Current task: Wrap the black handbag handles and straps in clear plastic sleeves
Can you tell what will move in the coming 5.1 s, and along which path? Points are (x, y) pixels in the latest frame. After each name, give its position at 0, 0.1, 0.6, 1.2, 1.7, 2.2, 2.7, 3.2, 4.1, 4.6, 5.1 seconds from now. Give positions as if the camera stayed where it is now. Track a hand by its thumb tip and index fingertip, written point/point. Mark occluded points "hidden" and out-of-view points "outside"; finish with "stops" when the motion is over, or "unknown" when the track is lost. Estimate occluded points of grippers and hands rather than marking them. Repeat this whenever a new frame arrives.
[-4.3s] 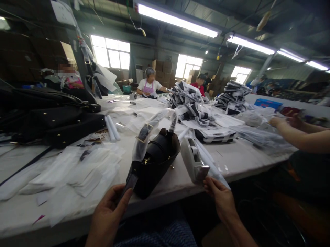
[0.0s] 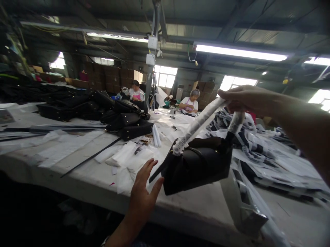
black handbag: (197, 163) (192, 171) (193, 177) (195, 176) (196, 177) (197, 177) (196, 175) (198, 174) (195, 174) stops
small clear plastic sleeve: hidden hidden hidden hidden (149, 181) (154, 193) (169, 202) (154, 217) (159, 225) (180, 204) (180, 203)
left hand: (160, 178)/(157, 163) (171, 188)/(167, 171) (184, 209)/(181, 193) (157, 185)/(157, 183) (150, 179)/(149, 174) (159, 189)/(157, 176) (176, 192)/(174, 196) (161, 212)/(158, 214) (168, 204)/(168, 208) (187, 185)/(186, 186) (182, 196)/(181, 198)
right hand: (247, 92)/(225, 113) (232, 98)/(218, 117) (220, 135)/(220, 131) (183, 202)/(190, 220) (184, 204)/(188, 221) (183, 203)/(178, 217) (179, 205)/(178, 219) (185, 196)/(180, 190) (178, 197)/(172, 199) (189, 195)/(186, 198) (186, 191)/(185, 199)

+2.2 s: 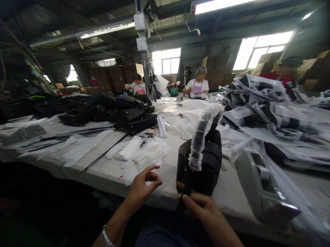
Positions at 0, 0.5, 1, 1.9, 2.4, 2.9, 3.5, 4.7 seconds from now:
black handbag: (200, 167) (199, 165) (201, 164) (197, 164) (199, 163) (197, 163) (196, 161) (199, 165)
small clear plastic sleeve: (156, 185) (169, 194) (155, 208) (158, 217) (181, 196) (182, 194) (186, 185) (185, 185)
left hand: (160, 181)/(159, 168) (175, 184)/(175, 188) (161, 204)/(159, 205) (167, 197)/(169, 199) (187, 176)/(188, 177) (183, 188)/(183, 189) (182, 197)/(191, 190) (188, 191)/(182, 189)
right hand: (182, 196)/(179, 209) (179, 197)/(180, 211) (186, 187)/(183, 181) (177, 190)/(173, 190) (190, 187)/(190, 189) (187, 183)/(188, 190) (190, 177)/(189, 190) (265, 190)/(261, 181)

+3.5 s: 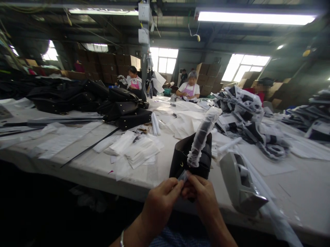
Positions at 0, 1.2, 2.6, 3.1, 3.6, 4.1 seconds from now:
small clear plastic sleeve: (182, 179) (181, 180) (181, 182) (181, 182) (181, 184) (181, 186)
left hand: (178, 191)/(186, 184) (183, 185)/(177, 183) (182, 187)/(176, 182) (182, 189)/(179, 185) (179, 185)/(177, 196) (182, 186)/(179, 197)
right hand: (187, 172)/(184, 184) (247, 183)/(244, 177) (234, 212)/(229, 216) (184, 179)/(184, 192) (186, 187)/(183, 190) (181, 182)/(176, 181)

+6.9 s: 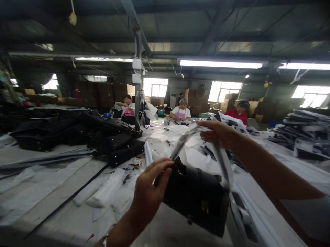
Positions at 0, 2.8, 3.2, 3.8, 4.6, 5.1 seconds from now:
black handbag: (196, 198) hidden (189, 191) (197, 211) (195, 213) (194, 215)
small clear plastic sleeve: hidden hidden hidden (180, 225) (185, 233) (185, 232)
coiled strap in plastic: hidden (162, 132) (169, 155) (191, 166) (195, 180) (205, 178)
left hand: (169, 170)/(174, 163) (161, 130)/(161, 131) (166, 150)/(167, 150) (192, 164)/(189, 168) (197, 195)/(196, 179) (199, 176)/(203, 182)

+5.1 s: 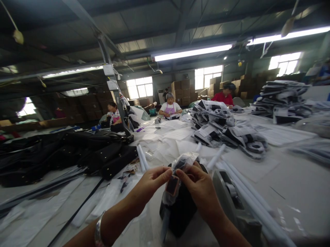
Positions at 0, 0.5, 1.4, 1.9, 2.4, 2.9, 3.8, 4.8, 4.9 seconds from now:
black handbag: (180, 204) (182, 206) (185, 203) (166, 216) stops
small clear plastic sleeve: (165, 224) (169, 225) (179, 220) hidden hidden hidden hidden hidden hidden
coiled strap in plastic: (179, 170) (183, 169) (191, 165) (167, 165) (158, 168) (157, 172) (157, 172) (164, 176) (164, 175)
small paper strip: hidden hidden hidden hidden (197, 181) (196, 183) (195, 178) (166, 188) (164, 190)
left hand: (172, 170)/(180, 173) (180, 160)/(184, 169) (189, 159)/(192, 164) (167, 158)/(165, 156) (157, 163)/(152, 158) (155, 167)/(152, 162) (154, 167)/(152, 162) (161, 177)/(158, 169) (161, 179)/(157, 168)
right hand: (178, 170)/(176, 171) (181, 168)/(183, 159) (186, 167)/(187, 158) (183, 179)/(182, 166) (197, 179)/(197, 179) (195, 182)/(197, 179) (195, 176)/(193, 180) (167, 185)/(156, 176) (166, 180)/(157, 173)

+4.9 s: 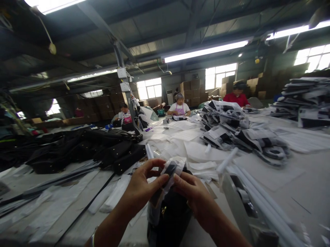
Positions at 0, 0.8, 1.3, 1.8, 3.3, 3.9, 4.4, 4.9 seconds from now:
coiled strap in plastic: (173, 172) (173, 175) (170, 175) (175, 175) (172, 176) (166, 179) (169, 180) (168, 181)
small paper strip: (173, 186) (159, 202) (177, 190) (169, 183) (166, 180) (163, 182) stops
left hand: (170, 175)/(166, 165) (169, 180)/(166, 177) (165, 180)/(162, 174) (167, 186)/(168, 182) (164, 184)/(167, 175) (165, 181)/(162, 177) (167, 183)/(163, 180) (167, 183)/(163, 179)
right hand: (175, 176)/(166, 169) (171, 181)/(165, 178) (175, 186)/(170, 176) (171, 183)/(169, 177) (172, 180)/(168, 173) (262, 212)/(265, 217) (274, 222)/(271, 221) outside

